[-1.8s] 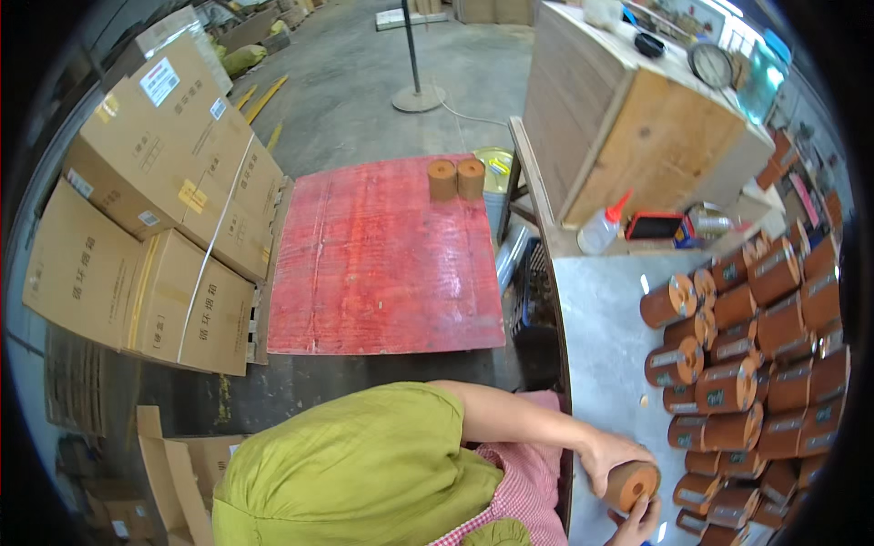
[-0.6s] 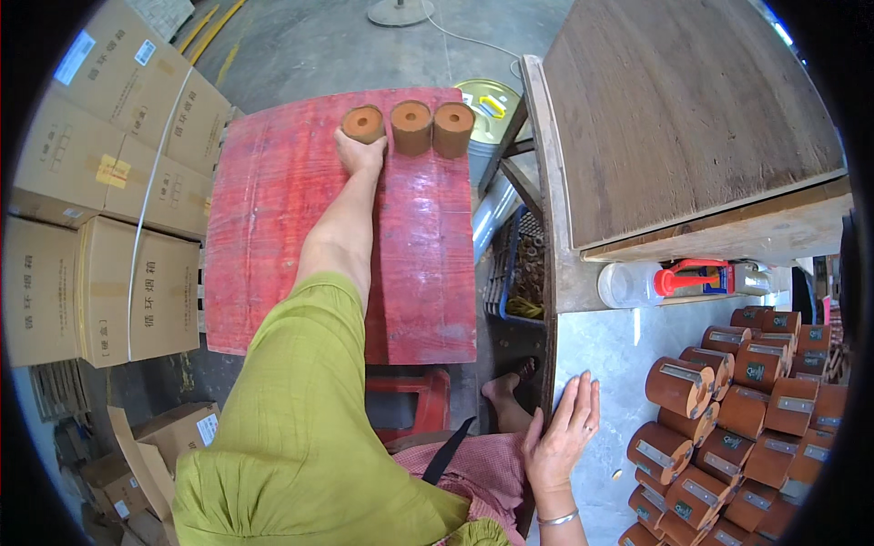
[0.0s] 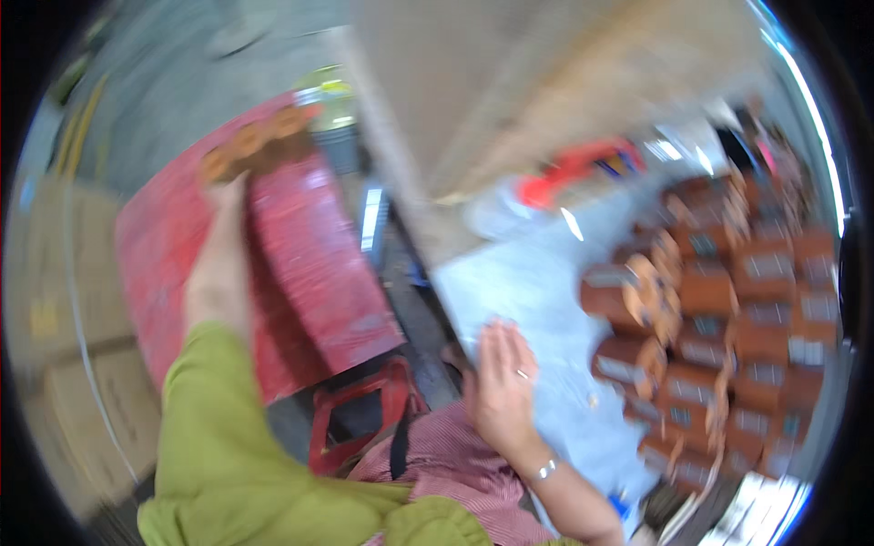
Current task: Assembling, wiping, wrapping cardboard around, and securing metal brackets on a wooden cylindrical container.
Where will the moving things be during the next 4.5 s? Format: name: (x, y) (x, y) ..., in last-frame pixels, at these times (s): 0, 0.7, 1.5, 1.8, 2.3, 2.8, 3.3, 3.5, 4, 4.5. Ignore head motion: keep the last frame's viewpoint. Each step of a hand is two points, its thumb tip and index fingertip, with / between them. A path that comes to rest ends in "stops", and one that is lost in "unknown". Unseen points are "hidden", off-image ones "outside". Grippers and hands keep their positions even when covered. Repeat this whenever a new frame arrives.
cardboard-wrapped wooden cylinder: (218, 167) (240, 171) stops
wooden cylinder with metal brackets: (694, 399) (694, 399) (588, 491) (576, 496) (576, 496) (577, 498) (555, 469) (555, 462) (565, 496) (570, 481)
wooden stick: hidden (587, 543) (587, 543) (587, 543) (587, 543) (587, 543) (587, 543) outside outside outside
left hand: (246, 170)/(222, 160) (589, 410)/(625, 374) (558, 494)/(611, 470) (542, 500)/(591, 479) (540, 499)/(583, 486) (540, 501)/(584, 487) (533, 488)/(563, 447) (534, 480)/(562, 438) (540, 500)/(589, 470) (541, 494)/(584, 453)
right hand: (478, 376)/(486, 333) (467, 384)/(487, 348) (569, 512)/(620, 496) (552, 508)/(600, 484) (565, 510)/(607, 484) (554, 512)/(600, 492) outside (569, 539)/(579, 535) outside outside

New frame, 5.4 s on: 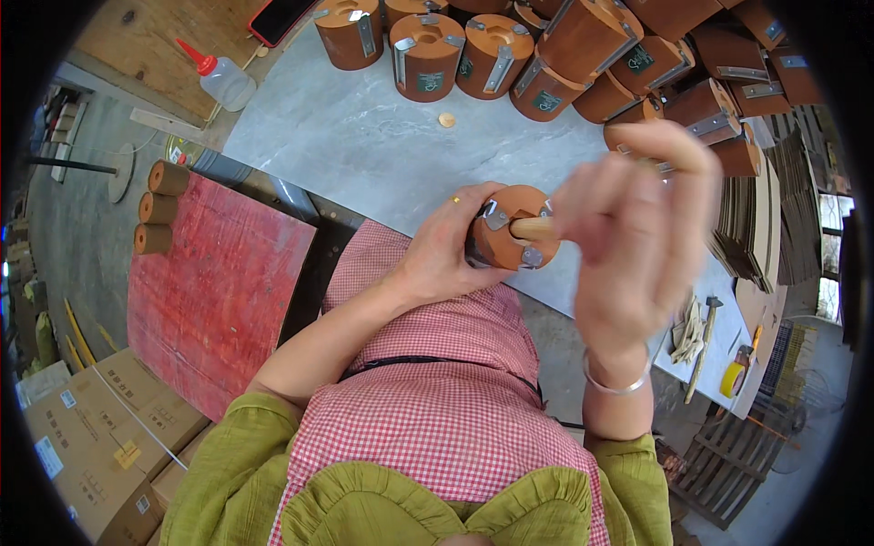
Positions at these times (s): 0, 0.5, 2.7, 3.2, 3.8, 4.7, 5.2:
wooden cylinder with metal brackets: (515, 229) (494, 194) (513, 267) (499, 225) (492, 242) (491, 178) (481, 196)
wooden stick: (544, 228) hidden (653, 322) stops
beige wiping rag: (687, 330) (687, 330) (599, 170) (481, 338) (549, 189) (490, 219) (552, 285)
left hand: (504, 273)/(499, 187) (510, 240)/(495, 144) (479, 198)/(545, 230) (446, 178)/(525, 218) (459, 191)/(515, 212) (446, 168)/(508, 175) (435, 156)/(495, 158)
right hand: (642, 167)/(605, 125) (525, 187)/(523, 160) (574, 212)/(587, 170) (502, 355)/(523, 319) (537, 216)/(562, 192) (519, 231)/(552, 201) (522, 299)/(554, 271)

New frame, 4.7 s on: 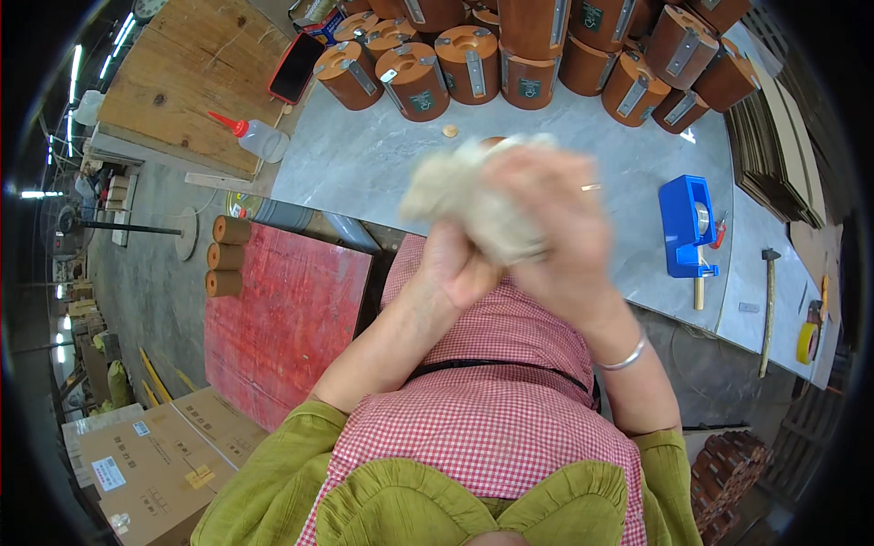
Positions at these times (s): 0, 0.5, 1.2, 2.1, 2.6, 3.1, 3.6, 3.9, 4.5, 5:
wooden cylinder with metal brackets: (494, 171) (485, 188) (497, 171) (498, 176) (482, 163) (485, 184) (399, 159) (420, 159) (486, 181) (483, 221)
beige wiping rag: (475, 198) (558, 250) (499, 246) (488, 250) (483, 229) (769, 301) (749, 292) stops
brown cardboard strip: hidden hidden hidden hidden hidden hidden hidden (791, 135) (790, 126) (635, 203)
left hand: (451, 171)/(510, 165) (436, 163)/(490, 151) (440, 161)/(506, 165) (425, 177)/(490, 171) (429, 156)/(497, 146) (440, 156)/(536, 161) (394, 155)/(398, 135) (452, 211)/(399, 129) (502, 237)/(451, 129) (507, 262)/(451, 176)
right hand: (509, 205)/(520, 165) (536, 273)/(554, 236) (511, 272)/(504, 228) (506, 251)/(502, 205) (483, 280)/(456, 255) (765, 304)/(783, 290) (774, 225)/(795, 215) (785, 171)/(803, 181) (793, 171)/(815, 188) (632, 332)/(685, 298)

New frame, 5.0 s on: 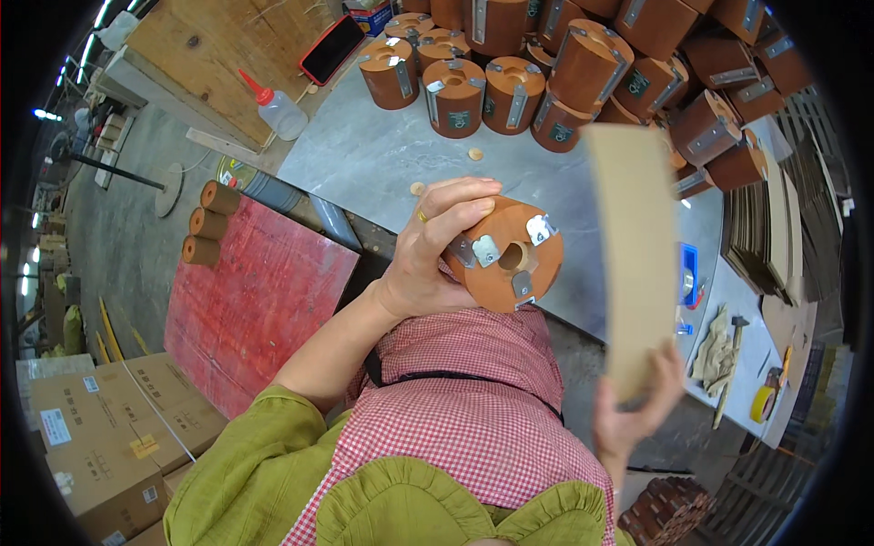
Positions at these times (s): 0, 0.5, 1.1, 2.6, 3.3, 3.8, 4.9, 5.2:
wooden cylinder with metal brackets: (504, 253) (516, 256) (574, 260) (565, 254) (551, 274) (553, 254) (543, 243) (562, 251)
brown cardboard strip: (634, 259) (556, 247) (554, 245) (569, 214) (547, 234) (544, 223) (557, 260) (542, 286)
left hand: (512, 292)/(493, 206) (503, 296)/(520, 207) (569, 297)/(583, 226) (549, 275)/(554, 232) (546, 263)/(538, 244) (541, 240)/(533, 232) (566, 267)/(548, 217) (565, 284)/(545, 204)
right hand: (608, 372)/(661, 349) (558, 350)/(570, 313) (559, 346)/(565, 315) (578, 258)/(592, 234) (583, 265)/(577, 244) (523, 301)/(550, 252) (553, 213)/(559, 218) (598, 231)/(573, 209)

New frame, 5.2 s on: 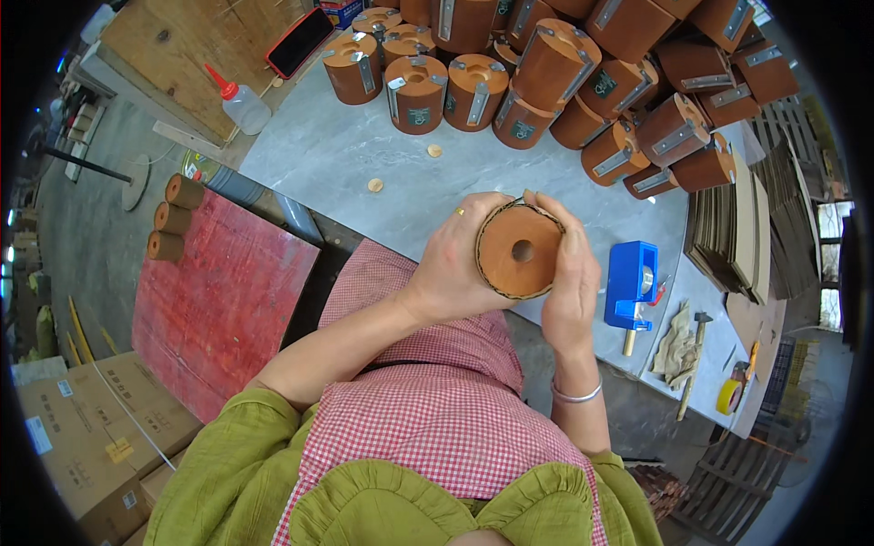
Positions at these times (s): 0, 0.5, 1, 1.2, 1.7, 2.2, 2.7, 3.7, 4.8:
wooden cylinder with metal brackets: (519, 250) (515, 252) (520, 291) (554, 294) (671, 296) (713, 285) (712, 289) (677, 335) (497, 210)
brown cardboard strip: (498, 284) (490, 272) (516, 290) (550, 293) (663, 293) (708, 281) (706, 285) (664, 332) (476, 217)
left hand: (522, 282)/(504, 203) (509, 297)/(495, 217) (477, 286)/(513, 290) (486, 278)/(515, 238) (599, 283)/(589, 251) (668, 255)/(646, 247) (664, 269)/(650, 250) (605, 307)/(614, 263) (467, 260)/(460, 239)
right hand: (556, 232)/(532, 208) (539, 229)/(513, 220) (505, 307)/(516, 258) (513, 316)/(541, 265) (634, 323)/(655, 317) (644, 315)/(636, 317) (633, 339)/(623, 347) (592, 313)/(626, 271) (545, 241)/(543, 225)

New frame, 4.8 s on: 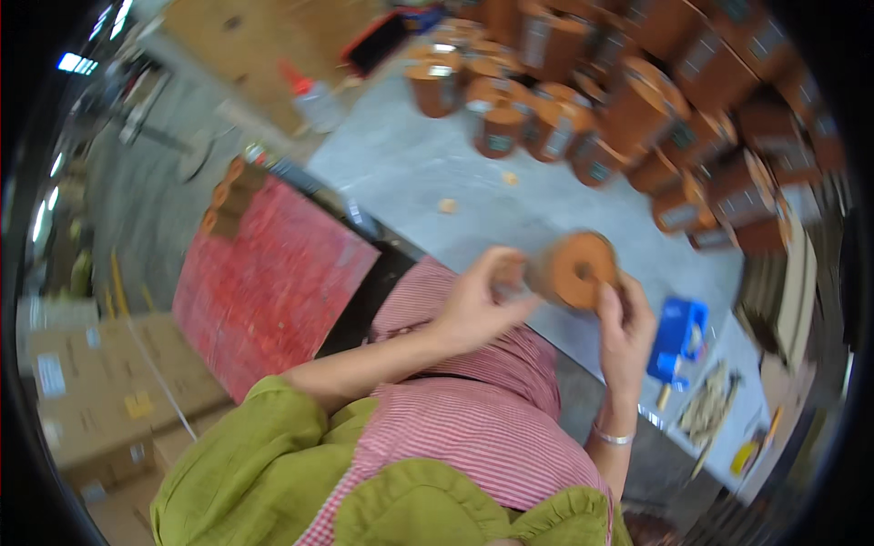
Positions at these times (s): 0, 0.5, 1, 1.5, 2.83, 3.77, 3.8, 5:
wooden cylinder with metal brackets: (572, 270) (381, 254) (216, 281) (202, 256) (206, 249) stops
wooden cylinder with metal brackets: (498, 117) (498, 117) (498, 117) (498, 117) (498, 117) (545, 273) (545, 274) (535, 274)
brown cardboard strip: (549, 272) (377, 274) (223, 282) (208, 259) (210, 250) stops
left hand: (525, 295)/(520, 270) (498, 280)/(467, 202) (237, 270)/(219, 287) (222, 246)/(205, 266) (445, 173)/(416, 122) (522, 312)/(530, 260) (523, 312)/(530, 261) (524, 312)/(526, 272)
right hand: (604, 288)/(604, 270) (590, 237)/(575, 222) (380, 209)/(358, 163) unknown

